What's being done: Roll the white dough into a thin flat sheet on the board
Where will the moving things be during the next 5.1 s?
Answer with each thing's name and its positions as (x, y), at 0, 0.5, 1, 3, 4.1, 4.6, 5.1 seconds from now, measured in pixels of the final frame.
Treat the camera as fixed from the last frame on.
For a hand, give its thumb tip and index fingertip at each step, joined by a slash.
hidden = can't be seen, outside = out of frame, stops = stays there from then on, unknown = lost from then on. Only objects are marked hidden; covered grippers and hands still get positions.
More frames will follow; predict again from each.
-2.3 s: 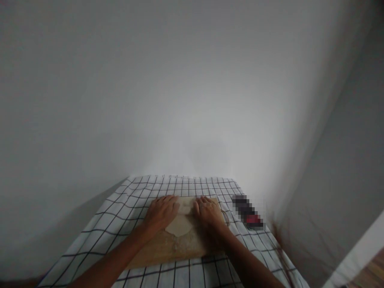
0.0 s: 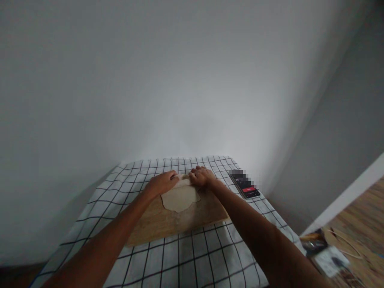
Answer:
white dough sheet: (180, 195) (179, 197) hidden (188, 200) stops
wooden rolling pin: (183, 182) (186, 189) (211, 180) (188, 196) (187, 202) (185, 191) (187, 193)
left hand: (179, 177)/(177, 179) (179, 183)/(176, 187) unknown
right hand: (190, 174)/(192, 175) (189, 194)/(195, 175) (223, 193)/(224, 193) unknown

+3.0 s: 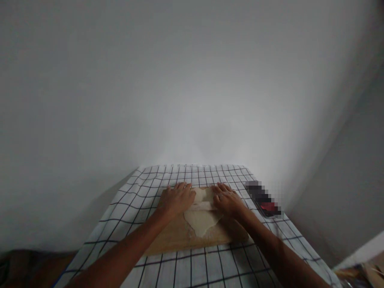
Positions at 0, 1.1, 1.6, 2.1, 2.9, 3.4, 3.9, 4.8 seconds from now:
wooden rolling pin: (202, 206) (201, 213) (199, 200) (201, 202) (198, 223) (199, 217) (200, 199) (200, 192)
left hand: (191, 195)/(193, 194) (190, 207)/(194, 195) (192, 183)/(191, 181) (191, 189)/(192, 185) (190, 222)/(197, 207) (193, 213)/(198, 201) unknown

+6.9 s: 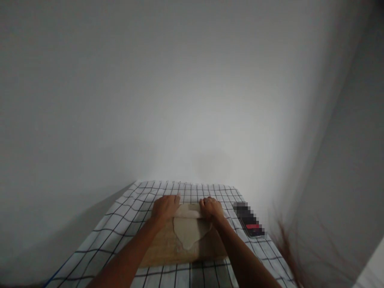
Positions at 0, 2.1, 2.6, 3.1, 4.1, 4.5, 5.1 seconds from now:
white dough sheet: (191, 226) (191, 226) (191, 225) (192, 225) (174, 222) stops
wooden rolling pin: (190, 214) (188, 213) (216, 191) (204, 191) (187, 211) (188, 219) (187, 219)
left hand: (179, 200)/(176, 204) (176, 198)/(178, 202) (179, 210)/(181, 206) unknown
right hand: (202, 201)/(203, 205) (197, 203)/(203, 213) (219, 186)/(211, 199) (201, 198)/(204, 205) (195, 213)/(205, 216) (198, 206)/(197, 206) (196, 207)/(195, 209)

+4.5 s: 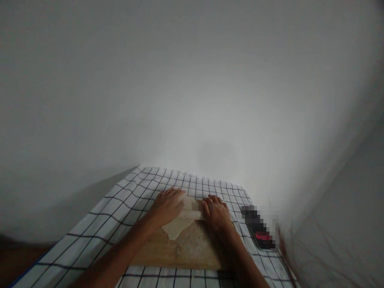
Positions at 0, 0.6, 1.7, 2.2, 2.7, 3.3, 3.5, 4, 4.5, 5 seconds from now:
wooden rolling pin: (191, 215) (191, 215) (189, 216) (188, 208) (189, 204) (189, 213) (188, 211) (186, 202) (185, 203) (186, 211)
left hand: (182, 201)/(186, 193) (183, 200)/(184, 196) (183, 199)/(182, 194) (184, 196)/(181, 196) (179, 196)/(178, 192) (180, 199)/(180, 195) (180, 199)/(181, 196) (179, 192)/(178, 196) (178, 193)/(178, 197) (170, 190)/(172, 191)
right hand: (204, 203)/(203, 202) (202, 205)/(200, 205) (203, 214)/(200, 209) (199, 191)/(201, 198) (197, 194)/(196, 194) (201, 208)/(198, 203) (199, 201)/(198, 203) unknown

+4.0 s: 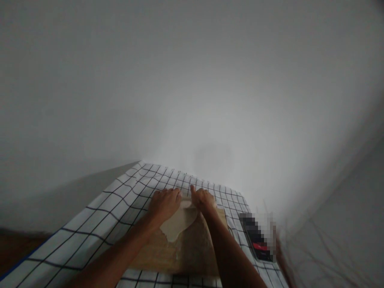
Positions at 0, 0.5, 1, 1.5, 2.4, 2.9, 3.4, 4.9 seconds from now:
white dough sheet: (178, 221) (178, 221) (178, 221) (176, 216) (195, 235) (190, 220) (188, 226) (188, 226)
wooden rolling pin: (186, 205) (185, 205) (187, 214) (221, 195) (218, 207) (225, 200) (196, 217) (195, 221)
left hand: (180, 194)/(178, 197) (179, 195)/(177, 198) (171, 190)/(172, 191) (169, 192)/(164, 196) (195, 201)/(195, 200) (186, 199)/(185, 201) (181, 186)/(181, 185) (185, 222)/(189, 215)

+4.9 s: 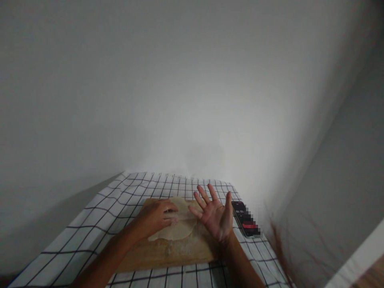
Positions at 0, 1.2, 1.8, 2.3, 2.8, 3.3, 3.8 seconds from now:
left hand: (175, 219)/(179, 212) (173, 220)/(178, 213) (178, 214)/(178, 213) (176, 207)/(179, 202) (183, 201)/(181, 202) (183, 202)/(180, 202) unknown
right hand: (230, 190)/(209, 187) (221, 191)/(216, 195) (202, 192)/(197, 187) (193, 187)/(187, 186) (186, 188)/(184, 193) (187, 194)/(185, 196) (190, 209)/(193, 205)

